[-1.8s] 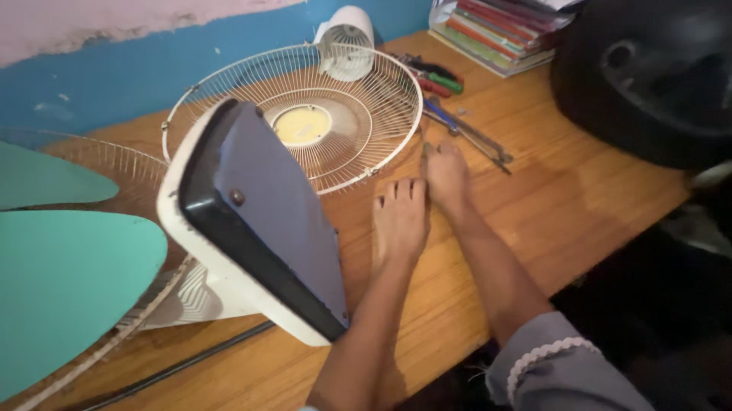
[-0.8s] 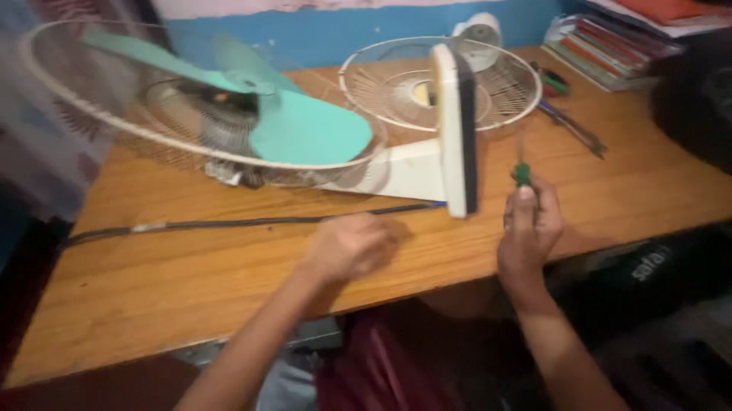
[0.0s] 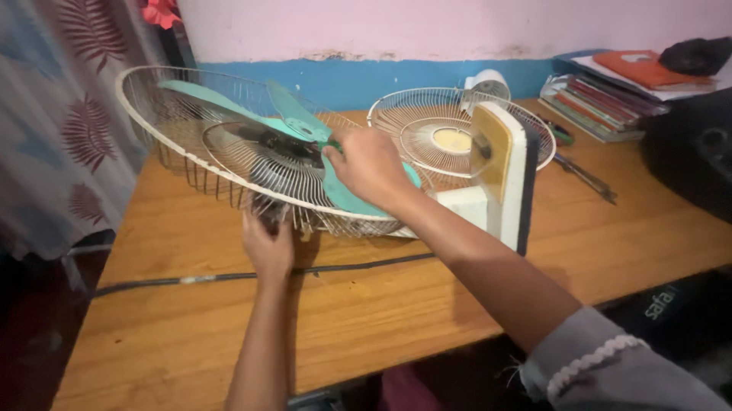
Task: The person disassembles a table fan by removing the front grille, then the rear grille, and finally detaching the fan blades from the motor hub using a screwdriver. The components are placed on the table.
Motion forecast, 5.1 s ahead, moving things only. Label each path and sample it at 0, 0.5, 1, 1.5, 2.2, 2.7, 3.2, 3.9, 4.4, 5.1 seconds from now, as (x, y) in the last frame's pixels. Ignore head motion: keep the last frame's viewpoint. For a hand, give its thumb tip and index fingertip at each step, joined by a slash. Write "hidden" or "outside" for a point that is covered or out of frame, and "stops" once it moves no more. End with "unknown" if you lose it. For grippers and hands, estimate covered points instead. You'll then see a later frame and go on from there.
green-handled screwdriver: (332, 145) (322, 146) (323, 147) (324, 147) (320, 147) (310, 140) (299, 133) (318, 139) (329, 143) (320, 142)
left hand: (286, 208)/(256, 189) (306, 214)/(275, 192) (313, 214)/(286, 196) (315, 214)/(272, 195) (292, 207)/(268, 191) (300, 197)/(248, 179) (307, 212)/(247, 181) (208, 202)/(182, 191) (245, 113)/(233, 98) (255, 114)/(230, 94)
right hand: (325, 152)/(332, 147) (326, 157)/(336, 151) (318, 150)/(325, 155) (326, 147)/(349, 165) (319, 153)/(342, 171) (314, 139)/(331, 143) (309, 137)/(329, 137) (322, 148)/(347, 156) (328, 143)/(340, 155) (323, 145)/(328, 155)

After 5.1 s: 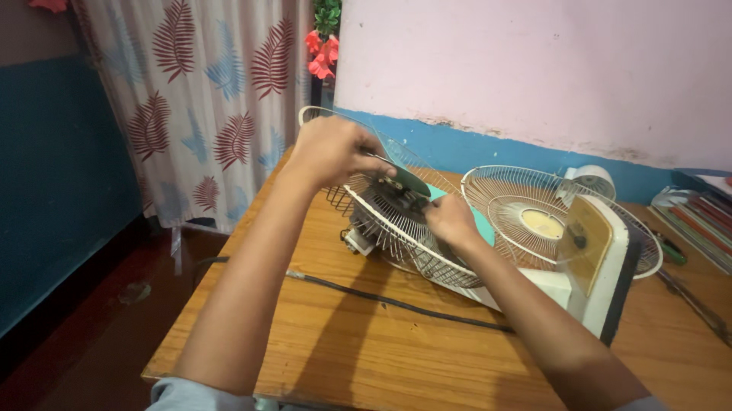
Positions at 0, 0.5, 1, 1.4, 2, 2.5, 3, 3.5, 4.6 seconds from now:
right hand: (427, 207)/(429, 217) (422, 212)/(432, 216) (438, 219)/(442, 212) (438, 206)/(449, 220) (429, 223)/(436, 205) (432, 217)/(440, 221) (432, 213)/(442, 209) stops

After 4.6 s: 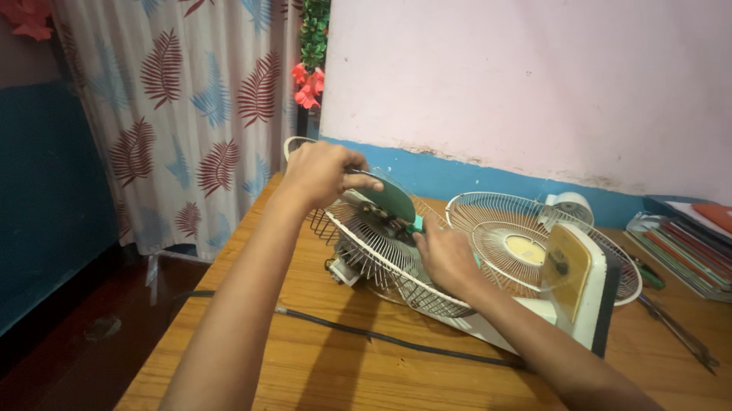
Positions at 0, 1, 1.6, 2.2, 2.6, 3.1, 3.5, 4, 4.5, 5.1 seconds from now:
right hand: (415, 235)/(427, 230) (414, 234)/(423, 235) (413, 237)/(423, 227) (417, 232)/(428, 243) (418, 234)/(430, 247) (418, 245)/(424, 233) (411, 243)/(432, 263) (418, 231)/(435, 265) (419, 229)/(434, 261) (414, 232)/(432, 256)

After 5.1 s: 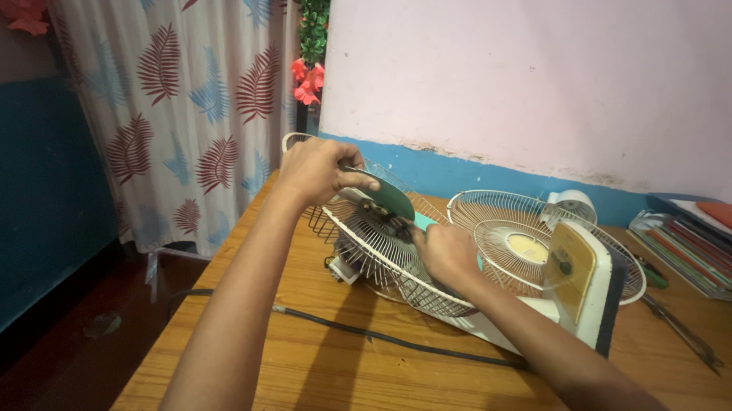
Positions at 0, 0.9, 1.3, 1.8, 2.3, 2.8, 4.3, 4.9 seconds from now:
right hand: (413, 230)/(431, 253) (405, 233)/(427, 250) (406, 233)/(427, 248) (403, 233)/(424, 236) (414, 221)/(422, 242) (406, 232)/(422, 234) (424, 238)/(415, 224) (411, 241)/(410, 233)

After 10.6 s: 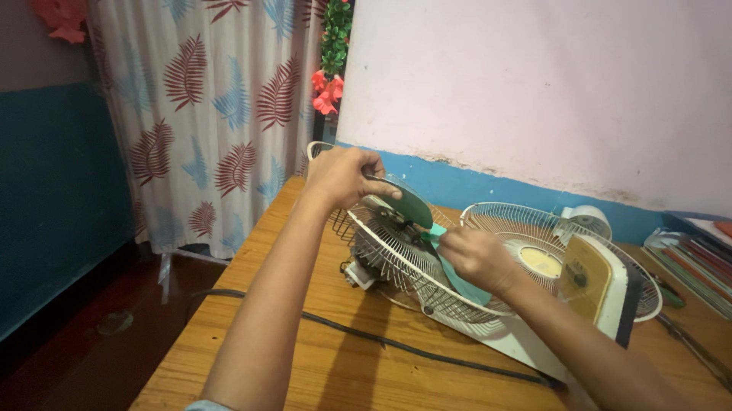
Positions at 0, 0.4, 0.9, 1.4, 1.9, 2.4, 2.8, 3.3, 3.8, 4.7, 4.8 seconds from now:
right hand: (440, 246)/(441, 248) (444, 252)/(450, 244) (443, 247)/(445, 237) (443, 248)/(437, 237) (444, 251)/(436, 238) (429, 247)/(428, 236) (426, 255)/(425, 240) (427, 254)/(431, 250) (441, 254)/(446, 249) (433, 251)/(441, 248) (433, 252)/(440, 248)

